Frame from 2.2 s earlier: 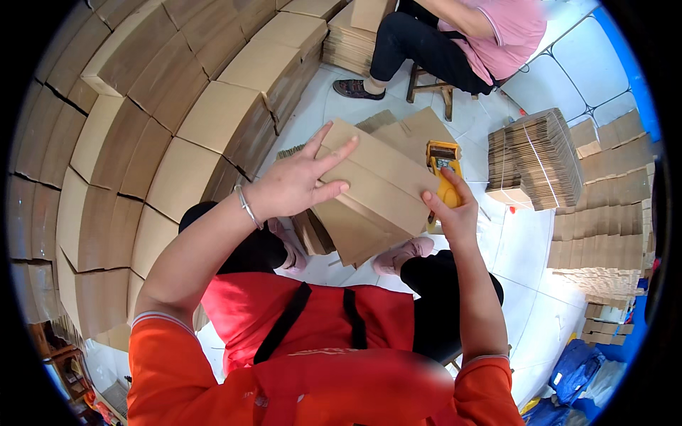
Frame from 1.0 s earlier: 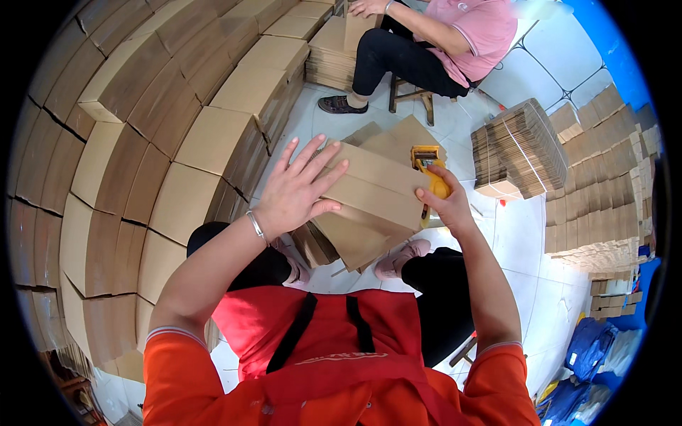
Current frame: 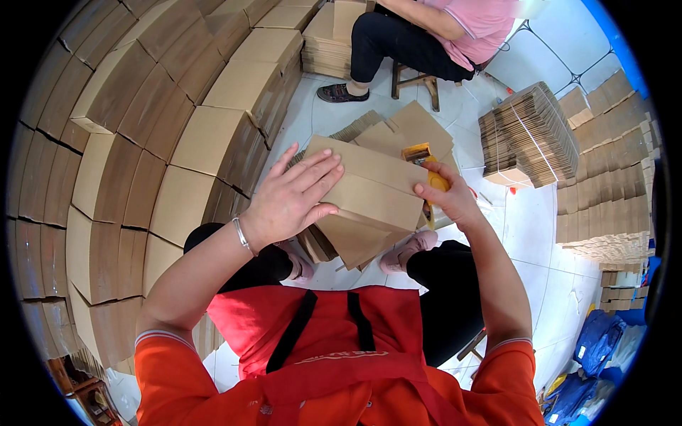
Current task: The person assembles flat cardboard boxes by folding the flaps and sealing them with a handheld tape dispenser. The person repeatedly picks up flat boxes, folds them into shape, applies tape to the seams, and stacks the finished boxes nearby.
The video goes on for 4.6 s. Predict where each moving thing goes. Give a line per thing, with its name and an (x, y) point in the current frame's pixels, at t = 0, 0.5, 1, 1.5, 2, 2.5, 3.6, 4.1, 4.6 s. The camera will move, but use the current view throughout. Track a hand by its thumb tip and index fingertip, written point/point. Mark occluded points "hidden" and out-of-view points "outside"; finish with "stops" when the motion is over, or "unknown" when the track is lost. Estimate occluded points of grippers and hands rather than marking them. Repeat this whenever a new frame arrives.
yellow tape dispenser: (428, 176) (457, 170) (416, 188) (342, 164) (336, 165) (358, 168) (443, 210) (489, 220) (459, 189)
brown cardboard box: (364, 186) (361, 183) (331, 211) (331, 211) (349, 204) (349, 196) (364, 171) (363, 208) (303, 211)
left hand: (333, 214)/(341, 169) (334, 210)/(338, 173) (350, 157)/(359, 163) (279, 145)/(281, 154) (309, 194)/(314, 180) (317, 201)/(329, 145) (393, 233)/(408, 216) (389, 215)/(418, 154) (286, 252)/(262, 167)
right hand: (417, 187)/(422, 167) (485, 193)/(475, 154) (450, 213)/(434, 170) (333, 154)/(350, 146) (320, 156)/(338, 147) (355, 165)/(363, 148) (449, 222)/(449, 209) (497, 217)/(495, 205) (485, 179)/(474, 178)

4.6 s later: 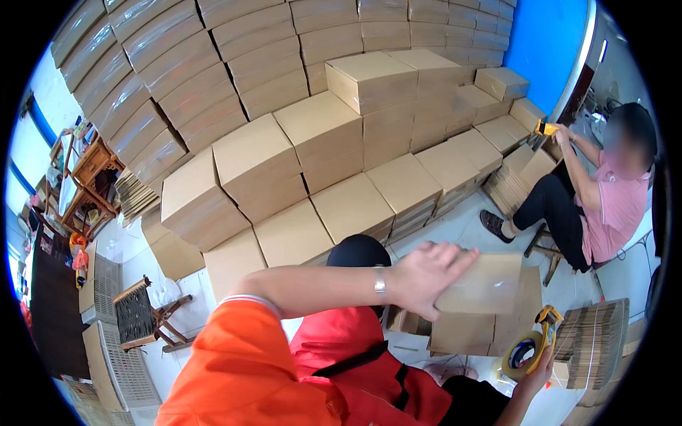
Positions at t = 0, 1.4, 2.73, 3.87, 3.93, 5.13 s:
yellow tape dispenser: (532, 346) (518, 359) (532, 337) (540, 349) (544, 347) (484, 302)
brown cardboard box: (477, 283) (331, 104) stops
brown cardboard box: (474, 328) (473, 313) (479, 329) (483, 332) (482, 332) (478, 334)
left hand: (431, 300)/(471, 241) (451, 296)/(456, 268) (473, 347)/(484, 308) (480, 317)/(492, 290) (479, 316)/(491, 289) (441, 276)/(442, 280)
right hand: (552, 347)/(545, 344) (536, 361)/(539, 352) (491, 348)/(514, 342) (537, 352)/(552, 342) (545, 358)/(558, 346) (485, 301)/(496, 293)

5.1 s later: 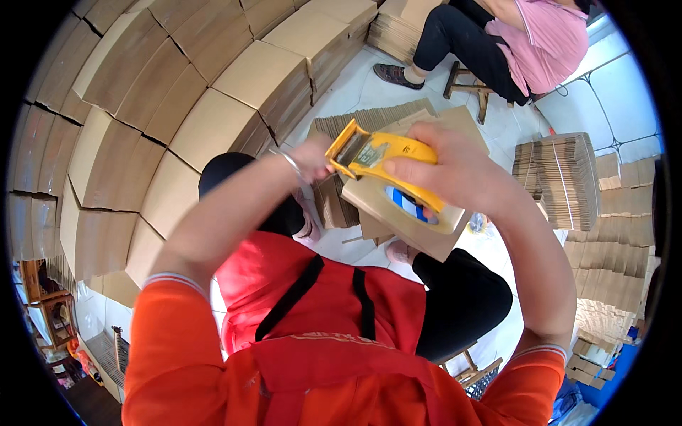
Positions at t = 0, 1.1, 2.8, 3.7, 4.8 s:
yellow tape dispenser: (392, 173) (475, 221) (500, 199) (466, 221) (491, 188)
brown cardboard box: (405, 218) (404, 188) (30, 146) (71, 157) (71, 157)
brown cardboard box: (410, 126) (410, 126) (410, 126) (416, 173) (438, 180)
left hand: (336, 155)/(340, 158) (360, 202)/(387, 133) unknown
right hand: (389, 174)/(408, 154) (492, 242)/(479, 208) (501, 211)/(507, 189) (500, 223)/(497, 206) (493, 157)/(481, 168)

